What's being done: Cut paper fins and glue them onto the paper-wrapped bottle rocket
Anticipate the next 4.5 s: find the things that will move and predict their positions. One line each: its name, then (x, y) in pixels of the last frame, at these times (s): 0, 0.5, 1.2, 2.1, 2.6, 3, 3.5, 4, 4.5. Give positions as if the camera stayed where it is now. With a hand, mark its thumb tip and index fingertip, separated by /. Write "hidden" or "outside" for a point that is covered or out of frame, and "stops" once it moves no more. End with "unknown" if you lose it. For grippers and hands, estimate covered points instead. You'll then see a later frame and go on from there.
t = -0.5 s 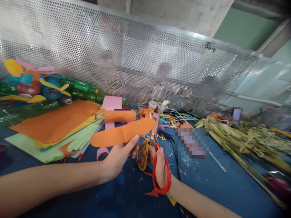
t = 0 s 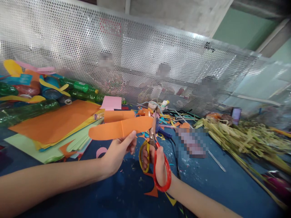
red and yellow scissors: (153, 146) (153, 146) (152, 146) (148, 147) (147, 145) (148, 145) stops
rounded orange paper strip: (122, 128) (123, 117) (123, 116) (122, 114) (127, 112) (128, 115) (128, 112) stops
left hand: (135, 132)/(135, 142) (132, 124)/(131, 132) (129, 121)/(129, 130) (132, 119)/(132, 116) (130, 117)/(130, 112) (133, 120)/(133, 117) (137, 124)/(136, 120) stops

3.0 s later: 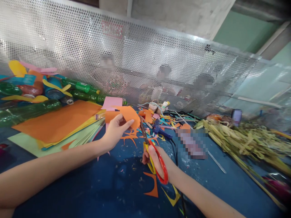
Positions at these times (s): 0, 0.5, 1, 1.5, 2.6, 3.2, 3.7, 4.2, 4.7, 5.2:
red and yellow scissors: (148, 145) (149, 145) (150, 145) (149, 145) (149, 144) (149, 144) (149, 144) (149, 143) (151, 143) (154, 156)
rounded orange paper strip: (129, 115) (129, 113) (129, 112) (130, 113) (128, 112) (129, 112) (128, 112) (129, 116) (133, 123) (140, 140)
left hand: (134, 120)/(134, 117) (137, 125)/(137, 120) (139, 127)/(138, 122) (139, 126)/(139, 120) (134, 120)/(136, 119) (135, 122)/(136, 122) (134, 122)/(136, 121) (134, 122)/(136, 120) (137, 129)/(137, 126) (140, 136)/(143, 132)
right hand: (147, 146)/(147, 163) (149, 147)/(147, 159) (149, 147)/(147, 158) (149, 146)/(149, 158) (147, 148)/(149, 161) (146, 148)/(150, 158) (146, 147)/(153, 159) (146, 144)/(152, 157) (149, 143)/(154, 146) (148, 139)/(146, 133)

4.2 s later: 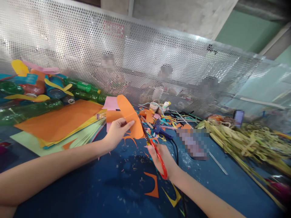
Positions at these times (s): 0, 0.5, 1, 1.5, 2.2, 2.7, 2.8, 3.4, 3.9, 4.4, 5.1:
red and yellow scissors: (150, 143) (152, 143) (155, 157) (155, 157) (155, 157) (155, 157) (155, 157) (155, 157) (155, 157) (155, 157) (152, 136)
rounded orange paper strip: (130, 116) (133, 123) (142, 140) (145, 143) (144, 147) (141, 142) (142, 133) (145, 131) (144, 131) (142, 133) (125, 137)
left hand: (135, 122)/(137, 120) (137, 129)/(138, 126) (141, 136)/(144, 132) (142, 141)/(143, 148) (142, 140)/(143, 139) (140, 138)/(141, 138) (140, 138)/(142, 138) (143, 143)/(139, 125) (141, 143)/(141, 139) (137, 144)/(140, 142) (125, 143)/(122, 150)
right hand: (147, 144)/(153, 157) (149, 143)/(155, 146) (149, 139)/(147, 133) (147, 141)/(147, 145) (149, 138)/(148, 142) (146, 145)/(144, 142) (146, 142)/(145, 141) (147, 141)/(147, 137) (146, 142)/(147, 137) (146, 144)/(147, 136) (152, 145)/(153, 136)

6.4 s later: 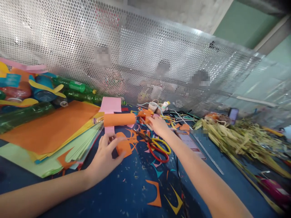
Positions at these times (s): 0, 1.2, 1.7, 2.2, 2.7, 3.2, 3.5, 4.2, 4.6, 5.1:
orange paper rectangle: (148, 118) (150, 118) (148, 117) (144, 165) (142, 175) stops
beige pen: hidden (148, 125) (148, 125) (148, 125) (148, 125) (148, 122) (152, 122) (152, 178) (152, 178) (156, 159)
left hand: (121, 150)/(125, 139) (128, 170)/(136, 168) (130, 170)/(137, 168) (129, 176)/(137, 165) (138, 214)/(146, 186) outside/(148, 185) (136, 203)/(144, 178) (137, 179)/(135, 187) (137, 181)/(135, 189) (129, 176)/(137, 173)
right hand: (149, 123)/(147, 118) (153, 119)/(153, 117) (149, 118)/(149, 117) (150, 156)/(145, 151) (144, 141)/(141, 137) (149, 125)/(151, 122) (155, 126)/(155, 123) (142, 175)/(145, 177) (142, 174)/(146, 178) (154, 154)/(155, 158)

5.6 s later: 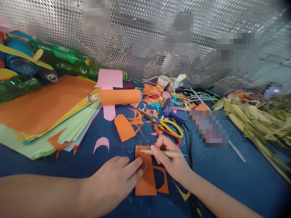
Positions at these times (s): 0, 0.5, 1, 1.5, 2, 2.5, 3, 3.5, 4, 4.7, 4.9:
orange paper rectangle: (145, 171) (145, 170) (145, 170) (145, 170) (146, 170) (146, 168) (146, 168) (146, 169) (141, 145) stops
beige pen: (161, 153) (158, 154) (160, 152) (167, 152) (169, 155) (160, 153) (158, 156) (168, 148) (168, 153) (167, 157) (157, 156)
left hand: (128, 179)/(144, 168) (131, 185)/(144, 172) (131, 183)/(144, 170) (130, 183)/(145, 171) (129, 180)/(144, 169) (132, 183)/(145, 175) (132, 184)/(143, 177) (131, 179)/(144, 173) (127, 148)/(134, 148) (134, 155)/(141, 148) (134, 157)/(139, 155)
right hand: (152, 146)/(159, 154) (150, 150)/(157, 157) (152, 147)/(160, 154) (158, 146)/(168, 156) (160, 147)/(171, 158) (152, 148)/(159, 156) (149, 153)/(157, 160) (162, 138)/(171, 151) (168, 145)/(168, 151) (160, 147)/(167, 156) (155, 148)/(161, 155)

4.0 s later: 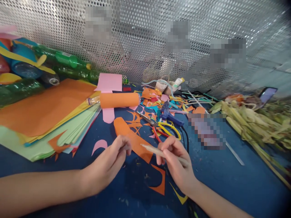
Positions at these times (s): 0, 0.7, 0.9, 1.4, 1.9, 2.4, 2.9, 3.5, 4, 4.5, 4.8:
red and yellow scissors: (160, 127) (160, 127) (160, 127) (160, 127) (160, 127) (159, 128) (166, 127) (165, 137) (163, 137) stops
orange paper rectangle: (139, 147) (140, 146) (140, 146) (140, 146) (139, 147) (139, 150) (148, 130) (141, 127) (139, 126) (139, 126) (141, 128)
beige pen: (164, 155) (162, 159) (153, 158) (153, 163) (155, 104) hidden hidden hidden hidden hidden hidden
left hand: (125, 150)/(131, 150) (131, 157)/(138, 150) (132, 159)/(137, 157) (131, 163)/(137, 158) (134, 148)/(130, 129) (131, 146)/(133, 135) (147, 125)/(148, 123) (151, 115)/(145, 114) (147, 117)/(144, 108) (147, 117)/(143, 104) (149, 116)/(142, 105)
right hand: (164, 147)/(164, 153) (157, 149)/(164, 158) (152, 150)/(158, 157) (151, 153)/(156, 162) (158, 114)/(153, 108) (164, 136)/(167, 134) (159, 136)/(156, 136) (165, 146)/(154, 138) (160, 149)/(152, 134) (159, 148)/(156, 146) (162, 149)/(158, 150)

